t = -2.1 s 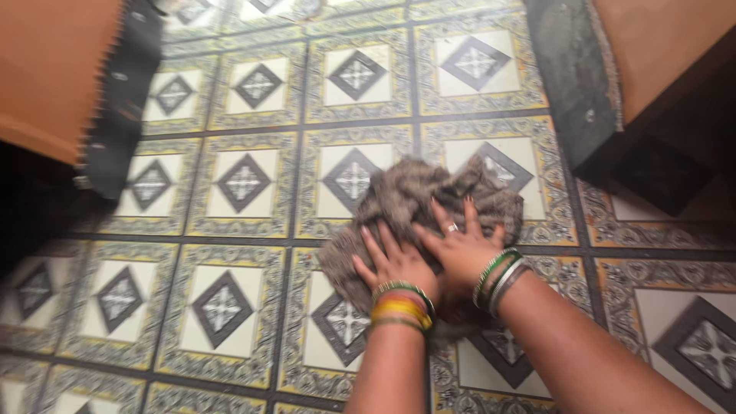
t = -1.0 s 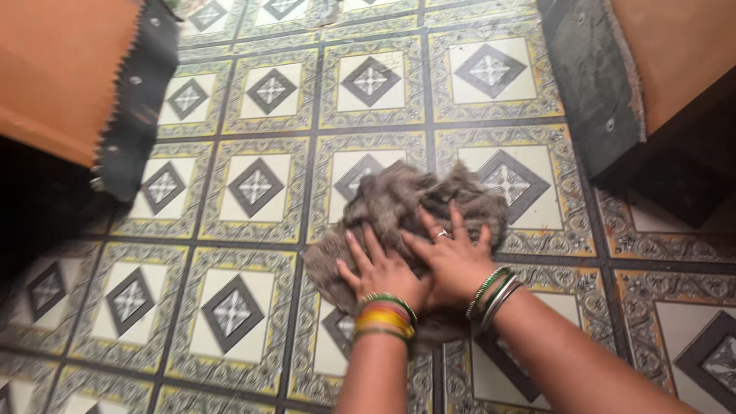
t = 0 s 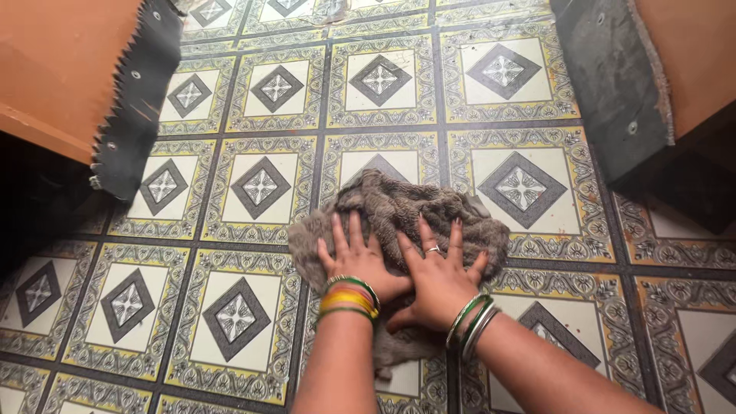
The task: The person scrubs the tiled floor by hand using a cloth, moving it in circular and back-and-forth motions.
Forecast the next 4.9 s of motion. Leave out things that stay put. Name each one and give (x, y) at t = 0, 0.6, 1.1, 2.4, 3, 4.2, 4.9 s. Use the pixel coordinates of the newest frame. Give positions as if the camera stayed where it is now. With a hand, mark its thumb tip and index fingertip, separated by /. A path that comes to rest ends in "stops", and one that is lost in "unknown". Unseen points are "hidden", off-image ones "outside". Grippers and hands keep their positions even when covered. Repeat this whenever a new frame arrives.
gray-brown cleaning cloth: (394, 244) (397, 253) (496, 194) (551, 199) (524, 273) (540, 211) (499, 254)
left hand: (409, 284)/(367, 231) (443, 269)/(393, 240) (493, 216)/(482, 182) (542, 188)/(531, 196) (521, 336)/(500, 264) (544, 227)/(523, 189) (523, 292)/(483, 230)
right hand: (391, 333)/(401, 232) (434, 318)/(408, 233) (486, 256)/(503, 194) (529, 245)/(545, 195) (535, 364)/(533, 253) (540, 275)/(537, 206) (523, 312)/(501, 255)

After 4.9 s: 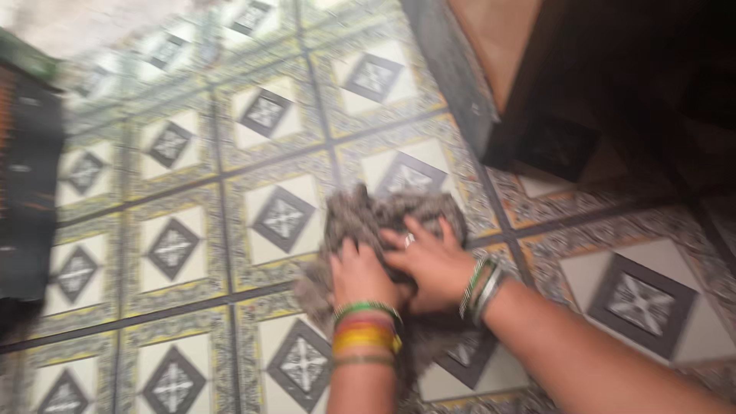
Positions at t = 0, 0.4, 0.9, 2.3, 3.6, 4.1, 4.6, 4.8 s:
gray-brown cleaning cloth: (383, 262) (369, 252) (379, 232) (371, 258) (357, 272) (383, 241) (340, 282) (339, 263)
left hand: (410, 291)/(366, 243) (391, 280)/(356, 245) (394, 256)/(342, 212) (366, 264)/(359, 253) (376, 298)/(340, 272) (395, 280)/(355, 223) (359, 319)/(315, 283) (351, 287)/(304, 241)
right hand: (412, 311)/(387, 262) (395, 309)/(364, 245) (399, 271)/(418, 208) (398, 284)/(388, 238) (377, 309)/(359, 255) (420, 305)/(416, 207) (380, 324)/(350, 266) (371, 327)/(357, 234)

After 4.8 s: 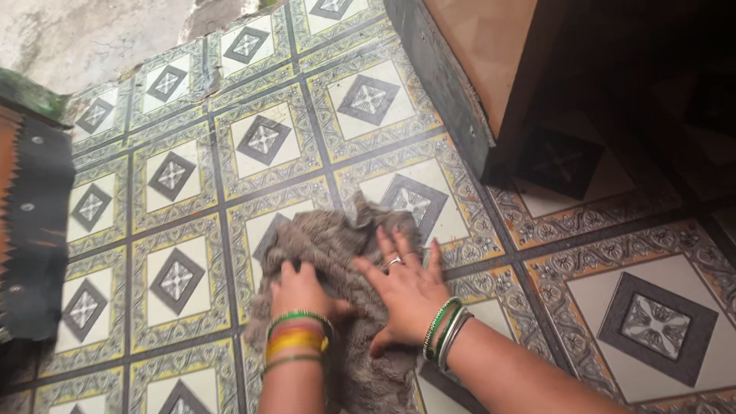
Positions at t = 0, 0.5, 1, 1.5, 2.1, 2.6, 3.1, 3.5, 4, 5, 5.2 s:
gray-brown cleaning cloth: (342, 290) (382, 251) (344, 296) (378, 264) (359, 293) (388, 250) (379, 276) (357, 291) (384, 264) (355, 314) (356, 326)
left hand: (355, 314)/(305, 267) (392, 293)/(369, 243) (363, 334)/(311, 272) (384, 301)/(353, 222) (385, 337)/(344, 285) (394, 293)/(369, 224) (396, 320)/(365, 270) (377, 317)/(330, 265) (403, 316)/(370, 249) (379, 369)/(343, 299) (390, 380)/(341, 317)
right hand: (377, 358)/(359, 259) (401, 305)/(404, 238) (370, 354)/(367, 265) (389, 317)/(403, 225) (395, 357)/(362, 263) (396, 311)/(408, 210) (411, 347)/(382, 236) (381, 344)/(357, 250) (411, 316)/(401, 212) (390, 373)/(358, 273) (402, 384)/(348, 283)

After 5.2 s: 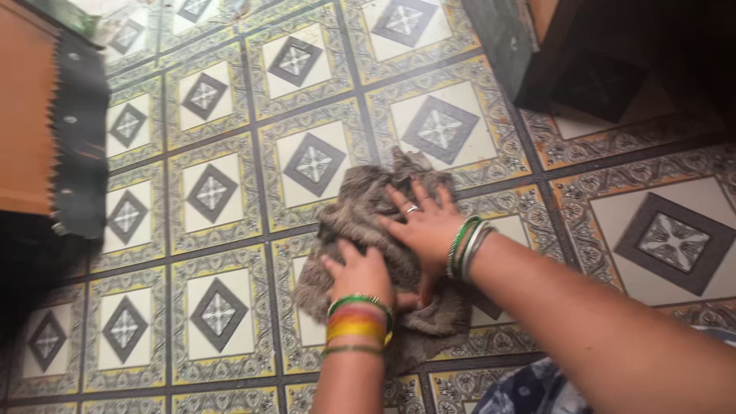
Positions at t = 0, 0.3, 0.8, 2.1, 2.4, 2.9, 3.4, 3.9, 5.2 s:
gray-brown cleaning cloth: (388, 255) (380, 248) (425, 191) (410, 201) (387, 219) (400, 195) (405, 206) (392, 201) (401, 209)
left hand: (420, 307)/(372, 248) (401, 287)/(353, 220) (441, 238)/(403, 168) (424, 251)/(392, 196) (421, 276)/(374, 230) (404, 237)/(371, 164) (413, 261)/(383, 217) (405, 236)/(364, 164) (414, 250)/(383, 180)
right hand: (433, 309)/(380, 214) (410, 287)/(376, 197) (445, 233)/(448, 139) (426, 239)/(408, 177) (418, 263)/(382, 212) (407, 222)/(407, 157) (412, 251)/(396, 186) (404, 223)/(407, 167) (404, 186)/(396, 144)

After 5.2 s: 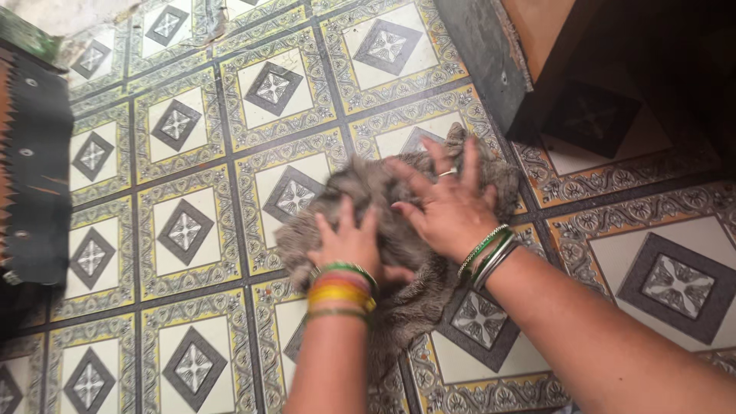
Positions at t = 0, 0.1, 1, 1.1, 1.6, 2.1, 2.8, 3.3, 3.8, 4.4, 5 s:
gray-brown cleaning cloth: (394, 237) (401, 239) (399, 183) (408, 188) (383, 180) (406, 150) (368, 139) (375, 139) (341, 122) (397, 136) (363, 179)
left hand: (409, 282)/(373, 203) (417, 295)/(389, 229) (383, 157)/(374, 123) (399, 172)/(393, 137) (358, 152)/(357, 127) (414, 158)/(418, 124) (362, 116)/(355, 75) (366, 160)/(363, 126) (334, 79)/(335, 66) (417, 143)/(430, 115) (366, 157)/(347, 131)
right hand: (398, 213)/(388, 166) (382, 226)/(360, 186) (420, 203)/(417, 155) (424, 209)/(423, 167) (412, 218)/(405, 167) (419, 209)/(424, 172) (404, 210)/(401, 162) (385, 230)/(389, 185) (374, 233)/(382, 165) (405, 260)/(404, 205) (377, 273)/(396, 203)

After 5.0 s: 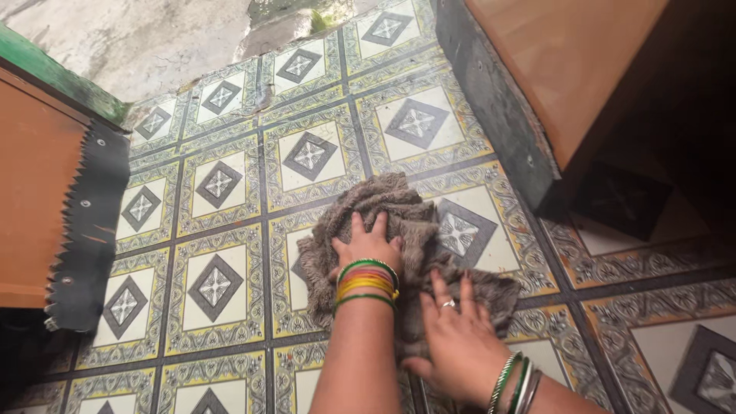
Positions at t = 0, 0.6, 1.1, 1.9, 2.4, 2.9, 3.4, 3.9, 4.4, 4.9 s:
gray-brown cleaning cloth: (397, 262) (401, 276) (402, 321) (407, 341) (397, 325) (402, 336) (389, 323) (399, 342) (395, 342) (390, 345)
left hand: (399, 240)/(381, 212) (416, 297)/(387, 260) (409, 329)/(385, 283) (427, 366)/(396, 314) (401, 323)/(373, 274) (420, 352)/(389, 311) (395, 316)/(366, 271) (410, 357)/(378, 307) (400, 332)/(367, 287) (405, 358)/(382, 311)
right hand: (409, 367)/(430, 290) (432, 306)/(431, 272) (426, 340)/(417, 296) (432, 397)/(426, 330) (418, 389)/(407, 309) (441, 412)/(416, 325) (413, 386)/(399, 307) (427, 413)/(408, 328) (414, 403)/(399, 317) outside/(399, 328)

